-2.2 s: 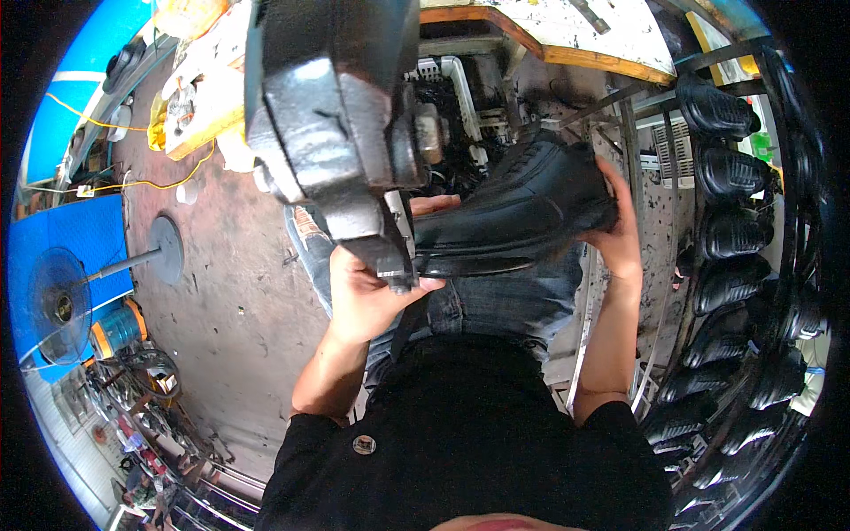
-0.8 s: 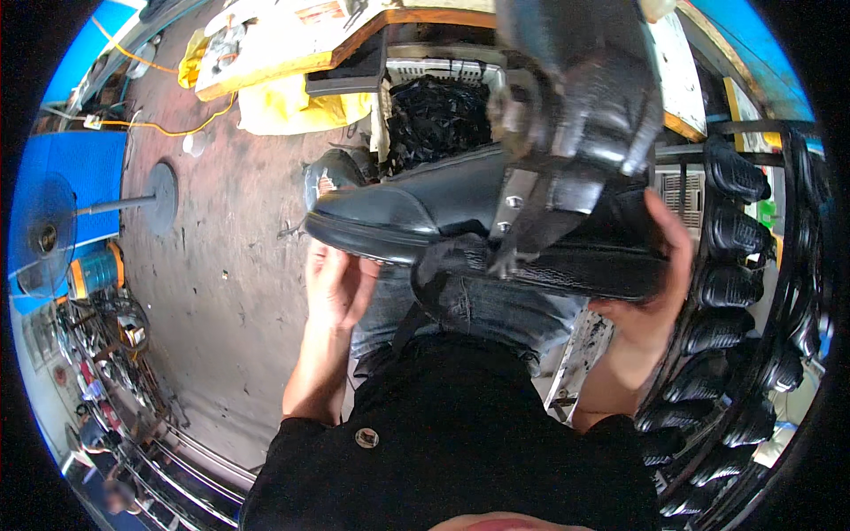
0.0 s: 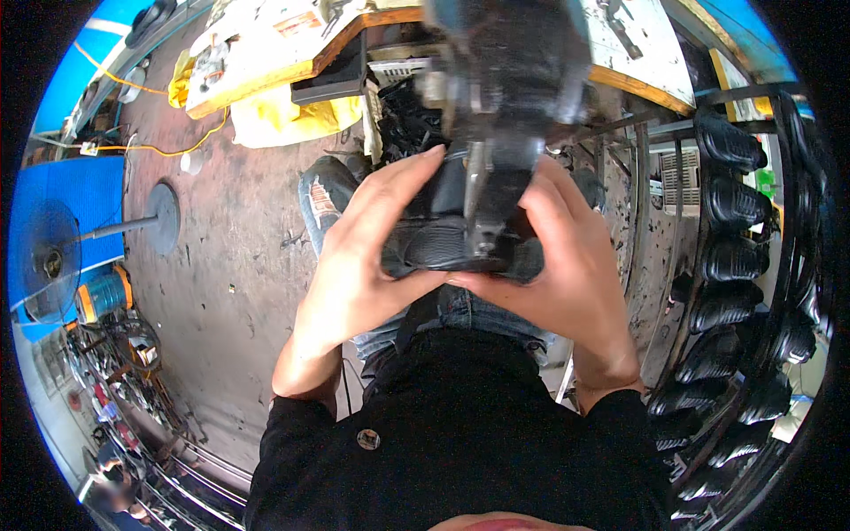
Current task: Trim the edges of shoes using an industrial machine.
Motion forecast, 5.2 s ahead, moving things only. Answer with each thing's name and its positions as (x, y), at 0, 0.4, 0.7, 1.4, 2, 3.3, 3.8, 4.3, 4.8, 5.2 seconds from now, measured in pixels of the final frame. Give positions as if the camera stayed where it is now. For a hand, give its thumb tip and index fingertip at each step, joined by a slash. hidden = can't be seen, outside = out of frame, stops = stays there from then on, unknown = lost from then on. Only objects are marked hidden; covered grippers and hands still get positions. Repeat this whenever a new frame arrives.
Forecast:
black leather shoe: (452, 219) (477, 222) (488, 220) (486, 223) (492, 223) hidden hidden hidden hidden hidden
black leather shoe: hidden hidden hidden hidden hidden hidden hidden (706, 262) (545, 220) (570, 226)
left hand: (438, 272)/(435, 162) (472, 291)/(433, 176) (468, 289)/(434, 198) (472, 283)/(427, 187) (478, 281)/(451, 200) (464, 254)/(473, 221) (451, 252)/(459, 223) (479, 276)/(485, 213) (480, 285)/(446, 175) (447, 281)/(399, 196)
right hand: (468, 275)/(484, 166) (489, 282)/(519, 196) (523, 269)/(534, 208) (527, 271)/(537, 208) (535, 274)/(541, 213) unknown

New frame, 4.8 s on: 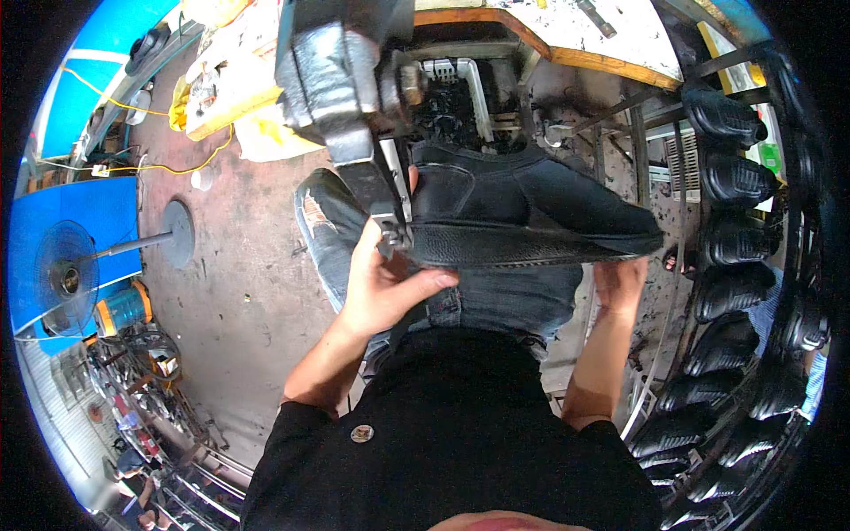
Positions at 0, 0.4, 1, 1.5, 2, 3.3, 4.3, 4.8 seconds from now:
black leather shoe: (525, 212) (539, 217) (388, 203) (392, 207) (386, 226) (516, 196) (409, 225) (455, 225)
left hand: (452, 279)/(410, 177) (421, 276)/(380, 198) (305, 266)/(270, 202) (400, 273)/(344, 177) (419, 264)/(402, 197) (385, 256)/(372, 193) (406, 276)/(386, 172) (429, 285)/(384, 180)
right hand: (623, 259)/(625, 215) (652, 277)/(696, 196) (518, 254)/(548, 171) (441, 253)/(458, 180) (438, 262)/(445, 183) (608, 230)/(636, 134) (437, 278)/(428, 170) (475, 269)/(493, 190)

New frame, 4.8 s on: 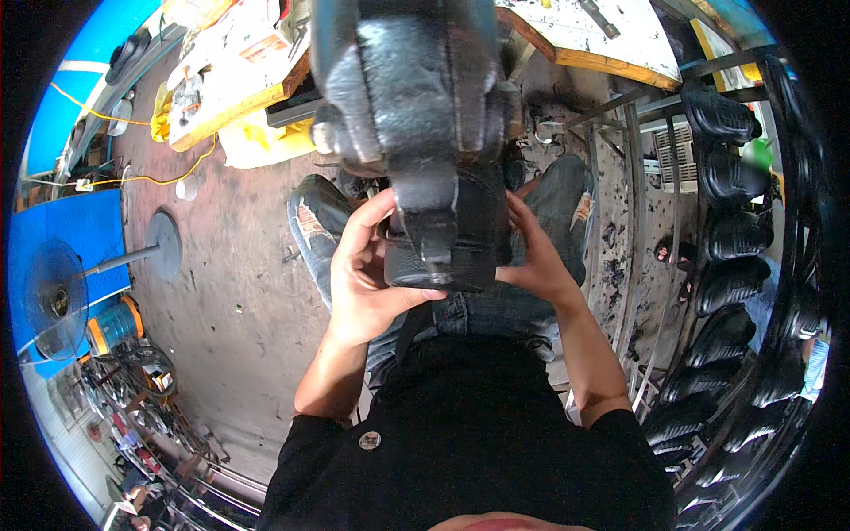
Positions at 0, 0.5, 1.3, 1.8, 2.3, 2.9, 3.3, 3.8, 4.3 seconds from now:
black leather shoe: (465, 232) (542, 204) hidden hidden hidden hidden hidden hidden hidden
black leather shoe: hidden hidden hidden hidden (521, 211) (524, 218) (437, 218) (391, 216) (404, 240)
left hand: (445, 297)/(393, 190) (454, 275)/(406, 193) (457, 253)/(458, 213) (456, 262)/(460, 223) (438, 269)/(398, 187) (419, 288)/(351, 203) (351, 297)/(305, 209) (324, 276)/(245, 219) (433, 274)/(421, 208)
right hand: (483, 275)/(499, 194) (635, 267)/(695, 164) unknown

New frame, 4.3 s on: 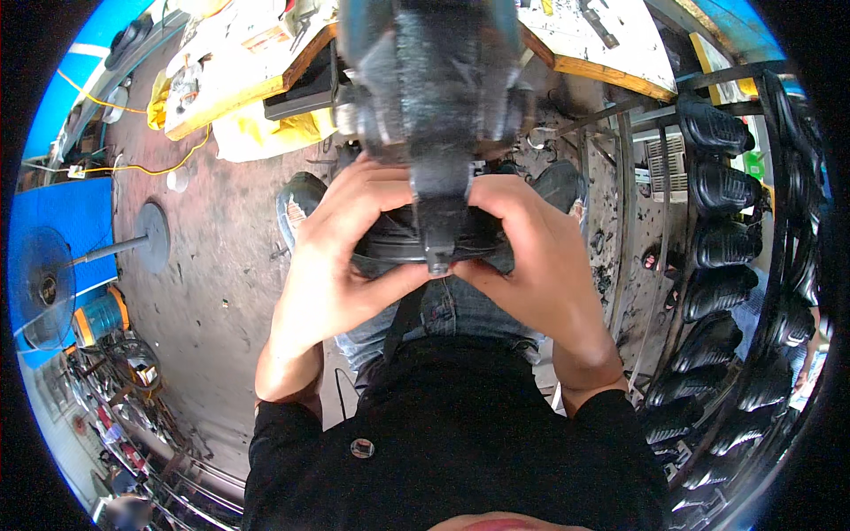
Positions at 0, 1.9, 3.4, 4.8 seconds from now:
black leather shoe: (405, 232) (364, 223) (487, 222) hidden
left hand: (433, 268)/(427, 201) (304, 291)/(208, 229) (374, 281)/(365, 237) (445, 261)/(448, 223)
right hand: (451, 263)/(461, 189) (460, 291)/(488, 174) (584, 246)/(625, 173) unknown

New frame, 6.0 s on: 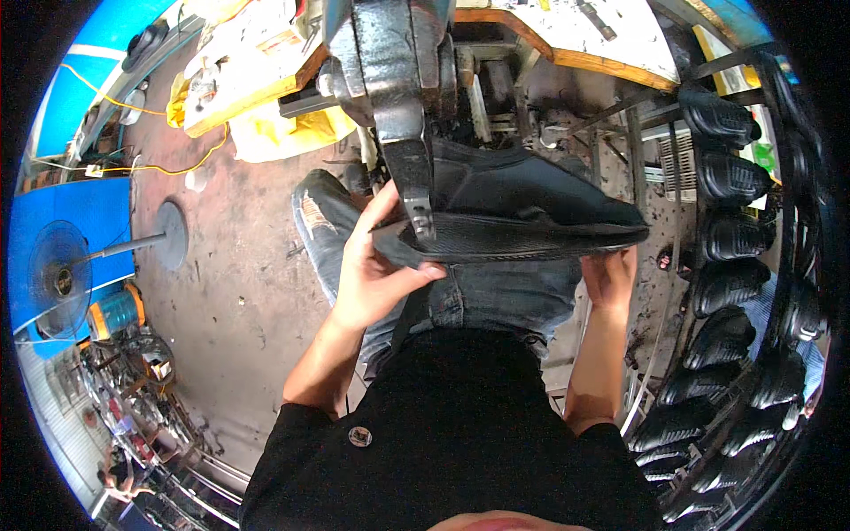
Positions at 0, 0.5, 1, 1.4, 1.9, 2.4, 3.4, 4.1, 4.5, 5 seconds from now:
black leather shoe: (511, 206) (531, 198) (564, 215) (448, 197) (385, 189) (451, 216) (512, 193) (374, 206) (434, 233) (451, 213)
left hand: (438, 274)/(399, 187) (427, 278)/(387, 182) (448, 282)/(401, 183) (340, 272)/(299, 187) (342, 268)/(249, 199) (423, 248)/(409, 190) (401, 245)/(377, 181) (283, 269)/(230, 233) (406, 265)/(395, 161) (442, 291)/(400, 182)
right hand: (616, 252)/(616, 204) (654, 256)/(678, 189) (706, 285)/(717, 211) (567, 250)/(602, 153) (472, 241)/(501, 160) (450, 252)/(458, 169) (589, 231)/(621, 131) (461, 262)/(479, 146) (445, 261)/(446, 145) (466, 267)/(495, 181)

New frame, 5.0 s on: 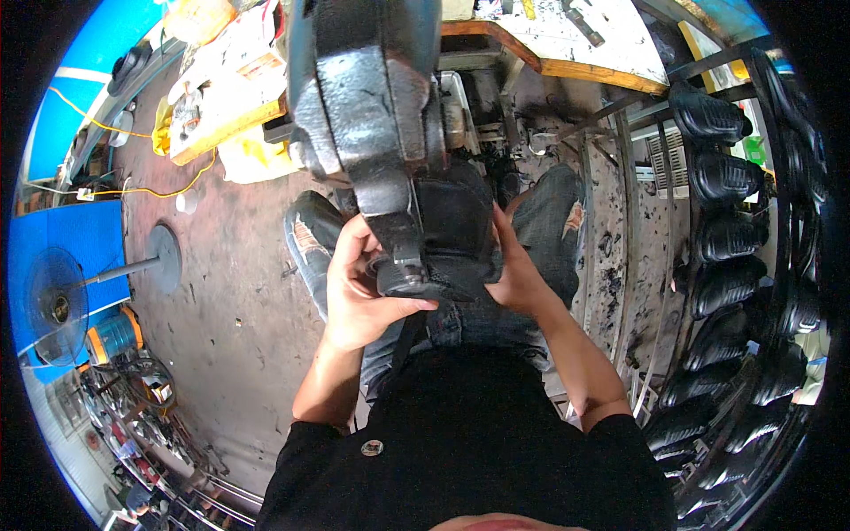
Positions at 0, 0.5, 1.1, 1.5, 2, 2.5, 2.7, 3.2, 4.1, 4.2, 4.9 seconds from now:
black leather shoe: (445, 236) (442, 238) (495, 228) (523, 225) hidden hidden hidden hidden hidden hidden hidden
black leather shoe: hidden hidden hidden hidden hidden hidden hidden hidden (517, 234) (517, 231) (376, 219)
left hand: (440, 316)/(394, 210) (433, 310)/(378, 229) (443, 300)/(376, 212) (401, 260)/(367, 201) (448, 257)/(458, 222) (454, 269)/(464, 238) (463, 270)/(475, 239) (481, 294)/(496, 257) (423, 297)/(376, 225) (410, 290)/(359, 222) (327, 272)/(240, 229)
right hand: (461, 287)/(487, 201) (472, 293)/(479, 213) (576, 284)/(617, 190) (593, 295)/(645, 207) unknown

